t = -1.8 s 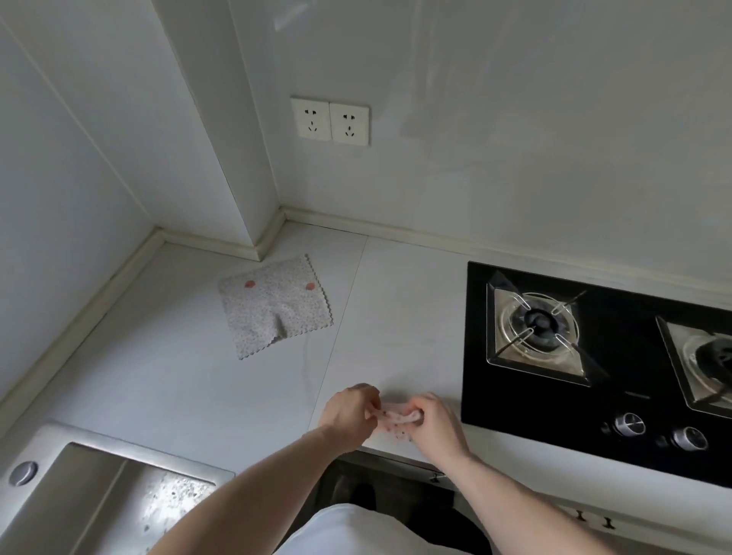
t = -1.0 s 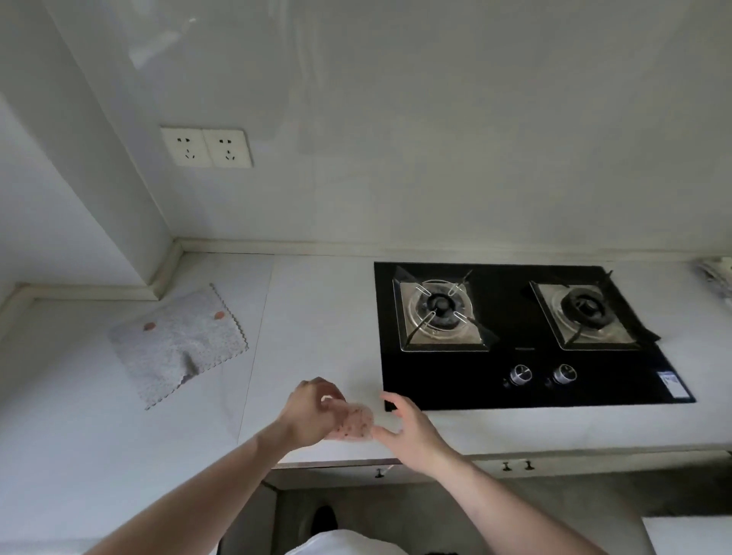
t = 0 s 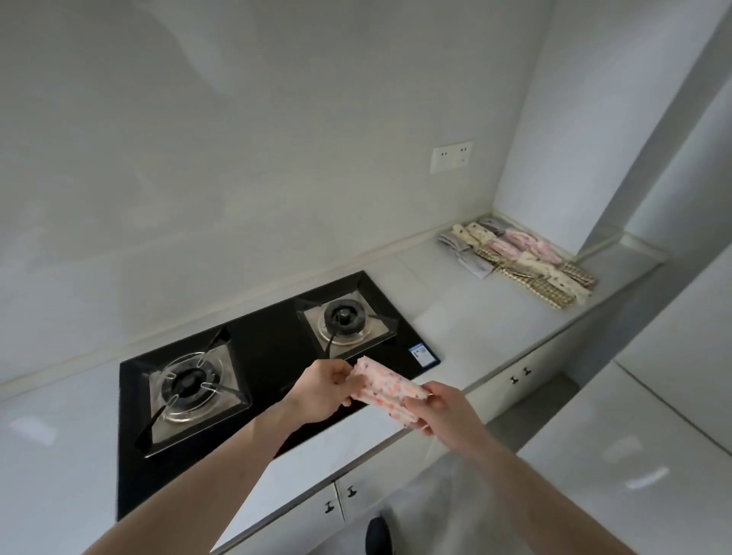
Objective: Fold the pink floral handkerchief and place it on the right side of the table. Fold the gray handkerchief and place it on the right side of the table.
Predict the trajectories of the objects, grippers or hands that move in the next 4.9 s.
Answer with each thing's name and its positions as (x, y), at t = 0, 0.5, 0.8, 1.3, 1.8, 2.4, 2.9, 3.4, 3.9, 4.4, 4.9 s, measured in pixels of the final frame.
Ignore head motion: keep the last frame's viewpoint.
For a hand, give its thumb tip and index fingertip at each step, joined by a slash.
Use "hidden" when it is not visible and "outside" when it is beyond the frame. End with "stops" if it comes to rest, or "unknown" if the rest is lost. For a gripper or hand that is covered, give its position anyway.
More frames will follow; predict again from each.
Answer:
pink floral handkerchief: (389, 391) (482, 318) (502, 299) (506, 283) (504, 282) (504, 282) hidden hidden hidden hidden hidden
left hand: (366, 378)/(360, 387) (465, 297)/(455, 307) (468, 284)/(464, 286) (470, 278)/(468, 278) (460, 297)/(457, 298) (385, 407)/(377, 401) outside outside outside outside outside
right hand: (404, 403)/(409, 405) (501, 322)/(499, 324) (519, 300)/(518, 301) (514, 287)/(518, 290) (510, 277)/(525, 290) (399, 345)/(388, 325) (215, 519)/(185, 496) outside outside outside outside

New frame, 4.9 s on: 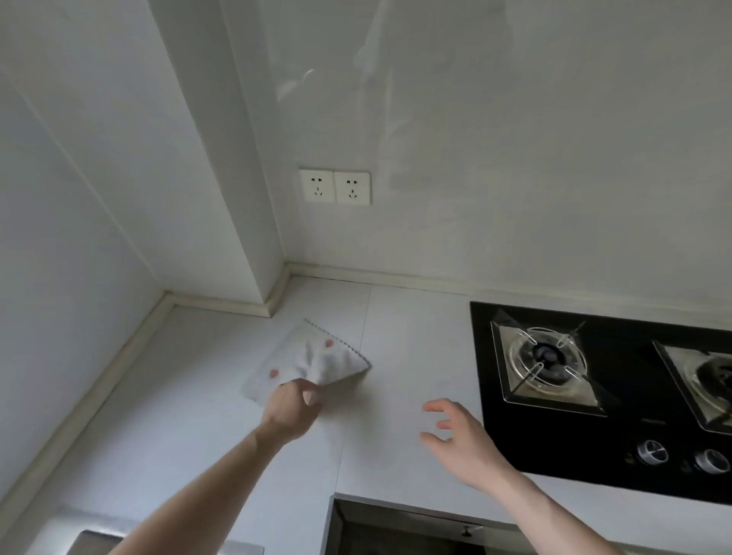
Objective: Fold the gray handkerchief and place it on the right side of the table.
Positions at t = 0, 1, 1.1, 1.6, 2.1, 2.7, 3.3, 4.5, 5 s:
gray handkerchief with red spots: (307, 364) (363, 466) (379, 470) (371, 477) (395, 451) (396, 442) (400, 441) (380, 456) (399, 456)
left hand: (315, 402)/(319, 398) (334, 426)/(349, 426) (341, 439)/(357, 434) (365, 435)/(381, 426) (348, 401)/(354, 403) (351, 409)/(356, 406) (354, 445)/(366, 435) (355, 440)/(368, 429) (381, 434)/(380, 420)
right hand: (422, 431)/(421, 408) (424, 446)/(415, 451) (431, 472)/(416, 464) (414, 454)/(406, 463) (437, 414)/(437, 417) (439, 424)/(431, 424) (444, 451)/(446, 433) (387, 446)/(390, 438) (418, 433)/(425, 418)

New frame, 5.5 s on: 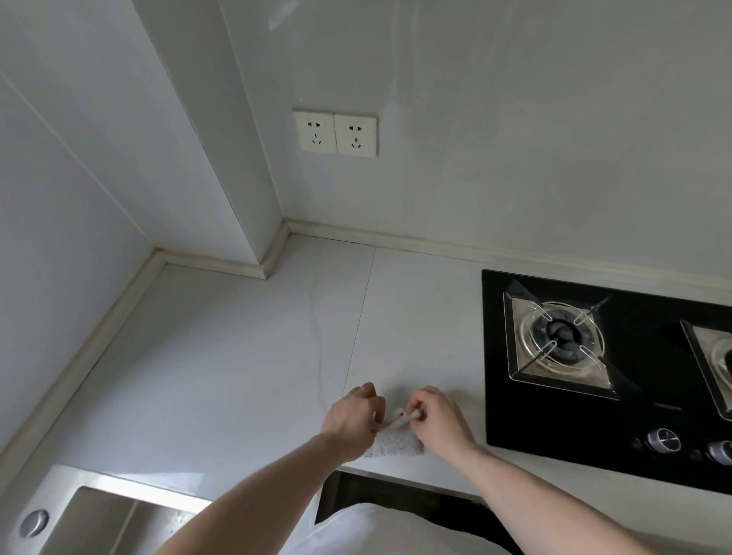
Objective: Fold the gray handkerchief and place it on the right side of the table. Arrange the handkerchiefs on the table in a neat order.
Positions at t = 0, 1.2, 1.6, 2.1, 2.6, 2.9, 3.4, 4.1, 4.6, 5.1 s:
gray handkerchief with red spots: (395, 435) (691, 538) outside outside outside outside outside outside outside outside
left hand: (368, 416)/(379, 415) (588, 468)/(578, 437) outside outside outside outside outside outside outside outside
right hand: (419, 418)/(411, 417) (614, 495)/(613, 492) outside outside outside outside outside outside outside outside

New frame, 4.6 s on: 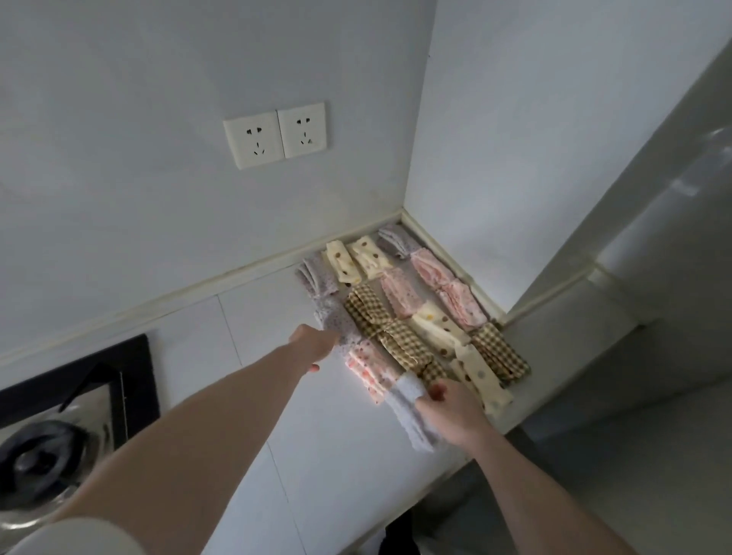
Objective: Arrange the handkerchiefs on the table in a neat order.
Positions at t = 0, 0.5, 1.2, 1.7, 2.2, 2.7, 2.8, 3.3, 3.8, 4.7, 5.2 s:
pink floral handkerchief: (372, 367) (372, 367) (372, 367) (372, 367) (372, 367) (372, 367) (372, 367) (372, 367) (372, 367) (370, 360) (339, 311)
gray handkerchief with red spots: (412, 410) (398, 341) (344, 245) (339, 253) stops
gray speckled handkerchief: (337, 320) (340, 321) (309, 259) (314, 263) (324, 266) stops
brown checked handkerchief: (367, 308) (367, 308) (367, 308) (367, 308) (368, 305) (373, 285) (375, 256) (374, 231) (376, 239) stops
pink dotted handkerchief: (400, 292) (400, 292) (400, 292) (400, 292) (397, 290) (404, 278) (408, 256) (400, 219) (394, 225) stops
brown checked handkerchief: (404, 344) (404, 344) (404, 344) (404, 344) (404, 344) (404, 344) (404, 344) (404, 344) (404, 344) (388, 339) (362, 299)
left hand: (338, 332)/(318, 342) (345, 328)/(337, 331) (302, 259)/(305, 261) (299, 252)/(300, 267) (369, 296)/(347, 314) (378, 281)/(368, 282) (375, 252)/(367, 255) (368, 224)/(362, 228) (364, 235)/(354, 230) (360, 354)/(349, 357) (327, 305)/(319, 306)
right hand: (421, 403)/(426, 412) (413, 329)/(411, 336) (350, 240)/(352, 243) (342, 254)/(349, 250) (401, 278)/(399, 279) (412, 285)/(413, 279) (416, 257)/(414, 261) (414, 212)/(416, 213) (403, 224)/(401, 219) (402, 348)/(398, 341) (367, 306)/(372, 297)

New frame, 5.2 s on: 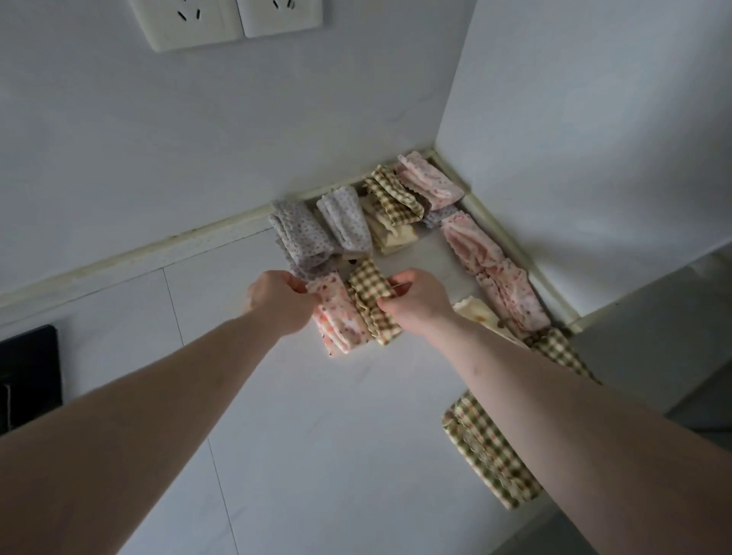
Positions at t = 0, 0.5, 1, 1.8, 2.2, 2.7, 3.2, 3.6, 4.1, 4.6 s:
pink floral handkerchief: (337, 314) (343, 344) stops
brown checked handkerchief: (375, 300) (387, 311) stops
brown checked handkerchief: (492, 451) (492, 451) (501, 456) (357, 336) (336, 297) (335, 293) (329, 288) stops
cream polka-dot handkerchief: (480, 316) (480, 316) (482, 342) (438, 284) (378, 273) (376, 287) (381, 276) stops
cream polka-dot handkerchief: (537, 423) (537, 423) (537, 423) (537, 423) (537, 423) (537, 423) (537, 423) (537, 423) (492, 360) (479, 307)
brown checked handkerchief: (563, 354) (563, 354) (563, 354) (563, 354) (563, 354) (563, 354) (563, 354) (565, 374) (551, 338) (565, 291)
left hand: (320, 294)/(309, 295) (427, 377)/(403, 358) (479, 434)/(459, 410) (344, 321)/(327, 294) (324, 284)/(300, 270) (333, 308)/(319, 299) (390, 326)/(382, 303) (551, 405)/(498, 370) (465, 322)/(463, 307) (465, 269)/(463, 252)
right hand: (380, 297)/(387, 282) (468, 278)/(459, 272) (507, 348)/(504, 345) (445, 296)/(448, 284) (385, 278)/(390, 263) (379, 296)/(387, 298) (474, 290)/(467, 290) (588, 392)/(590, 380) (573, 346)/(579, 351) (576, 309)/(571, 313)

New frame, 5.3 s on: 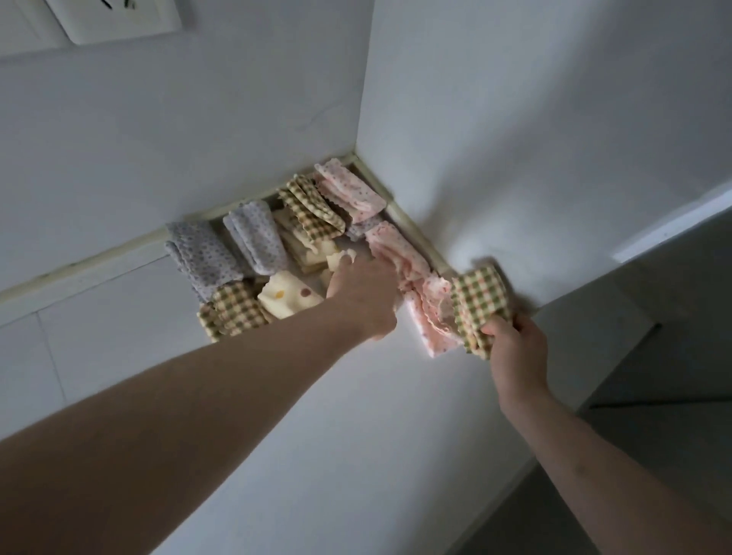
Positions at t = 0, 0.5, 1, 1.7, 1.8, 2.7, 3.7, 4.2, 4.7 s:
pink floral handkerchief: (267, 376) (267, 376) (267, 376) (267, 376) (267, 376) (267, 376) (267, 376) (275, 377) (204, 272)
brown checked handkerchief: (317, 351) (317, 351) (317, 351) (317, 351) (317, 351) (317, 351) (317, 351) (320, 366) (256, 272)
brown checked handkerchief: (233, 310) (233, 310) (233, 310) (233, 310) (233, 310) (235, 309) (246, 335) (255, 338) (167, 224)
cream polka-dot handkerchief: (288, 295) (288, 295) (288, 295) (288, 295) (288, 295) (288, 295) (298, 311) (306, 318) (251, 212)
cream polka-dot handkerchief: (342, 264) (313, 274) stops
brown checked handkerchief: (480, 308) (507, 339) (481, 324) (403, 227) (392, 229) (384, 238) (391, 258) stops
pink dotted handkerchief: (433, 314) (425, 331) (417, 343) (367, 281) (366, 281) (345, 295) stops
left hand: (384, 302)/(384, 276) (440, 387)/(441, 333) (416, 367)/(414, 346) (378, 314)/(365, 261) (376, 310)/(366, 267) (282, 308)/(196, 304) (241, 343)/(189, 342) (267, 346)/(252, 356) (173, 222)/(169, 238)
right hand: (483, 323)/(478, 322) (511, 359)/(508, 360) (483, 338)/(481, 344) (414, 242)/(407, 233) (405, 241)/(395, 234) (364, 264)/(387, 228) (327, 317)/(336, 288) (308, 341)/(330, 330) (244, 228)/(258, 230)

